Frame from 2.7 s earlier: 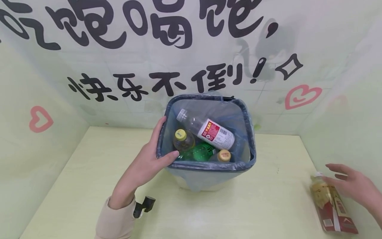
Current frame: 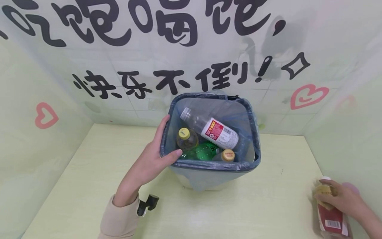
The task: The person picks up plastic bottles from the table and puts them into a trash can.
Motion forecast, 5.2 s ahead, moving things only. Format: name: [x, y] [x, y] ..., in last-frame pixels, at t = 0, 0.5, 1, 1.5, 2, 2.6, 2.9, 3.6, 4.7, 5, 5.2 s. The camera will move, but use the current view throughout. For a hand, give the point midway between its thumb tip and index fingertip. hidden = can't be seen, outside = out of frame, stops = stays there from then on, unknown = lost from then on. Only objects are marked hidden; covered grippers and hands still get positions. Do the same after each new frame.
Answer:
red and gold labeled plastic bottle with white cap: [332, 208] [335, 202] [338, 196] [337, 191] [336, 179] [325, 175] [323, 170] [321, 152] [309, 137] [296, 130] [287, 127]
right hand: [313, 186] [317, 176] [319, 170] [318, 166] [316, 155] [300, 150] [298, 145] [295, 130] [281, 115] [267, 110] [258, 108]

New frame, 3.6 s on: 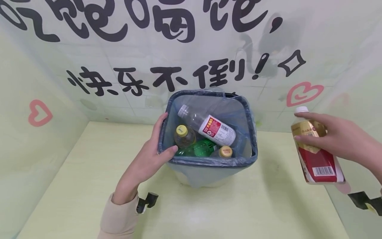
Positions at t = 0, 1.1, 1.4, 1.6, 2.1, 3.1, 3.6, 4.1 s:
red and gold labeled plastic bottle with white cap: [316, 148] [304, 134] [293, 127] [283, 124] [274, 121] [250, 116] [233, 114] [218, 116]
right hand: [291, 127] [278, 113] [264, 107] [255, 106] [246, 102] [217, 98] [198, 99] [184, 103]

